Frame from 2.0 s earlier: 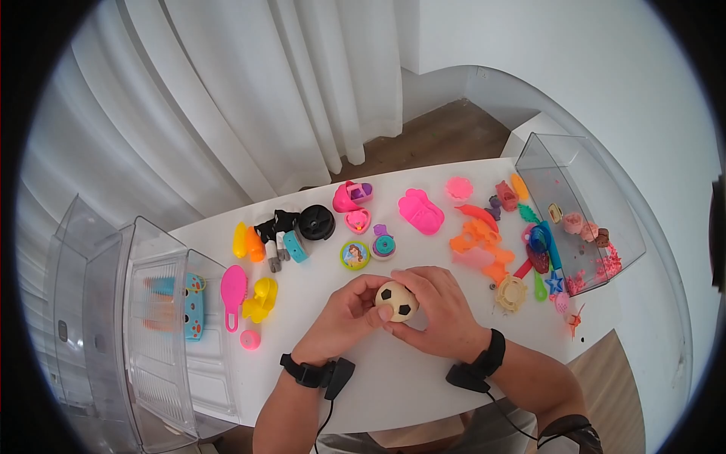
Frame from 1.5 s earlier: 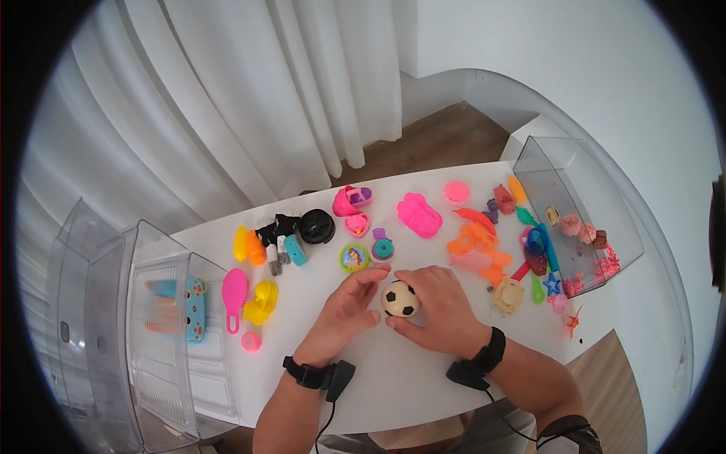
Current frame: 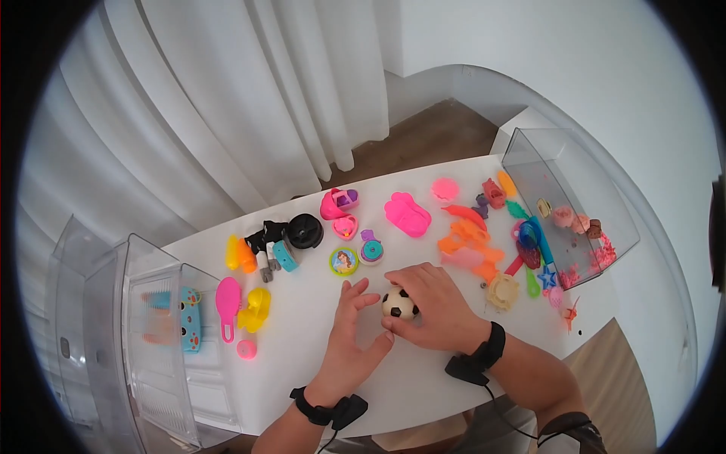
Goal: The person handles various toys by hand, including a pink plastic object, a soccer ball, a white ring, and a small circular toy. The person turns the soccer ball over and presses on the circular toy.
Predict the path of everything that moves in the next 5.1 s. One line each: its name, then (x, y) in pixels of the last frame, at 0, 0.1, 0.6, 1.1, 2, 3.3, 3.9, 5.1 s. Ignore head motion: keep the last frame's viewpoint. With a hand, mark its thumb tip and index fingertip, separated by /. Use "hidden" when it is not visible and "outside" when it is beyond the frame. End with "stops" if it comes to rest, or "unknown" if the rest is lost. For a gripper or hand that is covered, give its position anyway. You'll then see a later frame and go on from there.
small cream and black soccer ball: (400, 304) (403, 304) (402, 290) (393, 293) (386, 308) (389, 300) (387, 299) (389, 317)
left hand: (389, 338)/(378, 299) (383, 331)/(376, 302) (399, 356)/(403, 322) (419, 384)/(430, 350) (417, 385)/(434, 355) (421, 373)/(423, 347) (406, 354)/(403, 316) (385, 339)/(358, 287)
right hand: (389, 316)/(393, 280) (390, 320)/(393, 282) (389, 309)/(397, 265) (387, 313)/(388, 270) (382, 324)/(372, 288) (380, 319)/(376, 277) (383, 317)/(382, 276) (377, 336)/(379, 290)

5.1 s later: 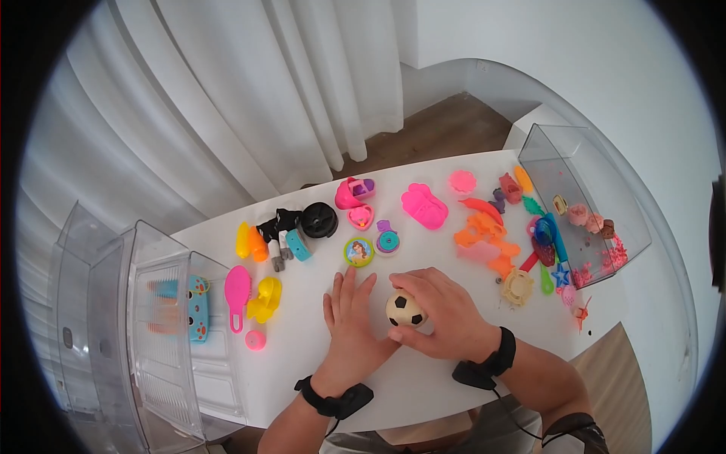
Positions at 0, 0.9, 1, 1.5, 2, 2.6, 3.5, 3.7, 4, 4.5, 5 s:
small cream and black soccer ball: (406, 310) (411, 298) (411, 301) (399, 310) (399, 309) (400, 302) (399, 303) (395, 313) (399, 324) (408, 303) (408, 297)
left hand: (399, 332)/(374, 278) (429, 374)/(439, 348) (428, 373)/(439, 349) (434, 378)/(449, 361) (435, 380)/(452, 359) (429, 370)/(433, 343) (402, 335)/(375, 285) (396, 332)/(375, 286) (365, 311)/(357, 280) (401, 332)/(375, 276) (415, 353)/(415, 321)
right hand: (393, 330)/(397, 281) (401, 312)/(399, 268) (401, 317)/(396, 278) (388, 330)/(382, 289) (391, 329)/(387, 285) (396, 322)/(393, 279) (397, 322)/(402, 277) (395, 333)/(398, 290) (393, 344)/(390, 304) (399, 321)/(405, 278) (405, 312)/(405, 271)

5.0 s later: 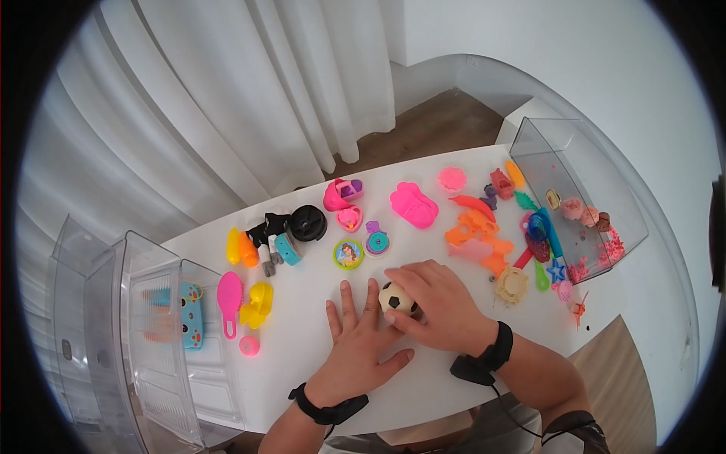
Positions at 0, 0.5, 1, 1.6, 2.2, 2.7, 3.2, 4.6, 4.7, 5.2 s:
small cream and black soccer ball: (398, 300) (399, 299) (381, 316) (391, 307) (399, 292) (388, 297) (396, 302) (391, 312) (386, 321) (390, 300)
left hand: (408, 355)/(407, 322) (414, 369)/(426, 346) (432, 382)/(451, 360) (431, 381)/(445, 351) (425, 371)/(431, 349) (420, 363)/(425, 341) (412, 352)/(415, 316) (402, 341)/(366, 285) (402, 339)/(363, 284) (411, 354)/(409, 315)
right hand: (396, 314)/(394, 273) (393, 318)/(388, 276) (377, 335)/(369, 296) (388, 326)/(385, 286) (391, 308)/(397, 267) (389, 317)/(385, 273) (389, 320)/(385, 280) (382, 328)/(382, 284) (379, 334)/(377, 290) (391, 315)/(393, 273)

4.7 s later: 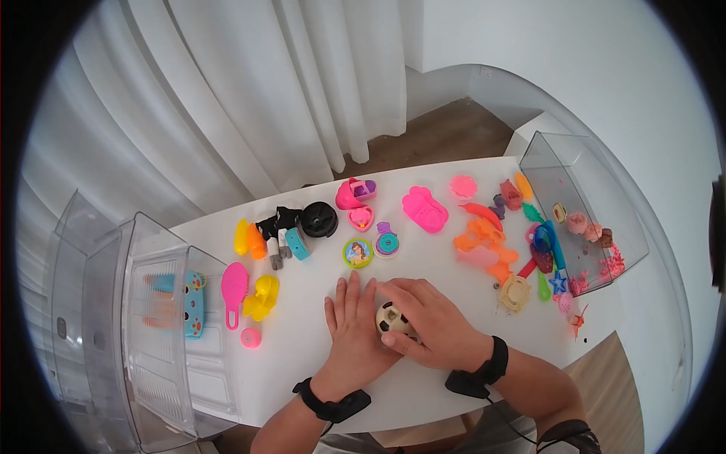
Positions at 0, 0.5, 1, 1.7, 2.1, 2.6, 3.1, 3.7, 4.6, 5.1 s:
small cream and black soccer ball: (395, 320) (399, 299) (396, 300) (389, 312) (399, 307) (401, 303) (411, 301) (401, 316) (399, 314) (378, 308)
left hand: (406, 340)/(372, 283) (414, 355)/(414, 316) (416, 370)/(424, 348) (429, 383)/(436, 362) (426, 380)/(436, 356) (425, 369)/(432, 340) (419, 355)/(418, 316) (381, 325)/(372, 288) (412, 333)/(393, 289) (400, 325)/(380, 285)
right hand: (387, 333)/(388, 288) (399, 314)/(404, 273) (398, 323)/(396, 277) (391, 335)/(385, 293) (395, 324)/(392, 284) (397, 322)/(395, 279) (400, 313)/(402, 277) (395, 332)/(395, 286) (395, 334)/(391, 281) (407, 328)/(394, 282)

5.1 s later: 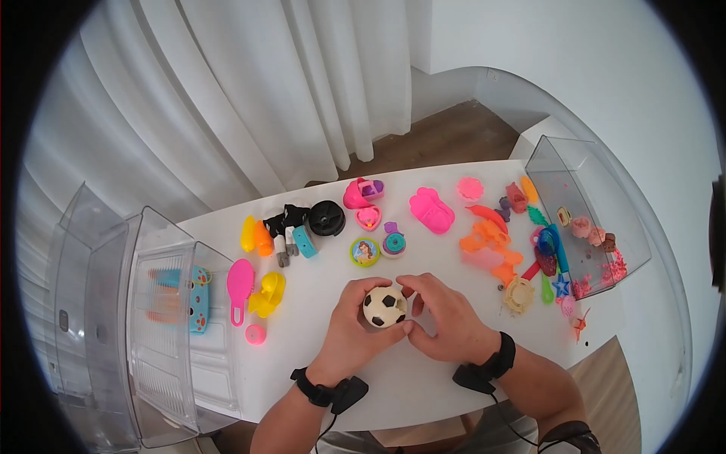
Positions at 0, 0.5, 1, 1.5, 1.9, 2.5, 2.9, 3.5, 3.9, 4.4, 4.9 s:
small cream and black soccer ball: (385, 306) (378, 301) (385, 301) (399, 315) (400, 313) (397, 316) (401, 311) (397, 313) (399, 295) (405, 299) (425, 316)
left hand: (405, 324)/(387, 284) (406, 317)/(384, 276) (399, 318)/(379, 273) (399, 324)/(397, 294) (402, 324)/(401, 287) (401, 321)/(397, 298) (396, 311)/(398, 291) (387, 313)/(396, 288) (390, 295)/(395, 280) (390, 297)/(392, 283) (388, 338)/(386, 318)
right hand: (412, 327)/(401, 281) (411, 326)/(402, 295) (403, 325)/(401, 282) (393, 336)/(397, 289) (395, 334)/(397, 287) (395, 336)/(394, 293) (393, 333)/(398, 285) (393, 334)/(391, 286) (394, 320)/(402, 270) (397, 318)/(413, 289) (414, 323)/(431, 318)

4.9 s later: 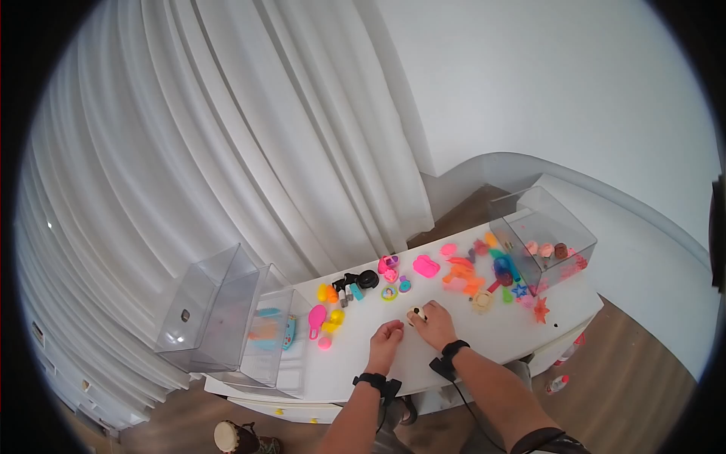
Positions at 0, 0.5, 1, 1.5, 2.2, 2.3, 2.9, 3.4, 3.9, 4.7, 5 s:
small cream and black soccer ball: (417, 313) (409, 319) (408, 323) (399, 321) (399, 302) (398, 297) (395, 296) (395, 304) (404, 302) (405, 305) (408, 298)
left hand: (400, 330)/(400, 322) (412, 333)/(400, 314) (410, 331)/(403, 322) (396, 326)/(397, 321) (399, 306)/(399, 295) (397, 302)/(398, 291) (389, 310)/(388, 289) (387, 303)/(388, 293) (406, 325)/(400, 297) (408, 330)/(399, 296) (408, 331)/(406, 303)
right hand: (410, 316)/(423, 316) (405, 315)/(422, 323) (408, 310)/(416, 322) (407, 315)/(415, 319) (404, 293)/(408, 308) (403, 288)/(406, 304) (396, 305)/(401, 285) (395, 312)/(397, 295) (401, 309)/(404, 292) (398, 315)/(401, 295) (402, 306)/(407, 289)

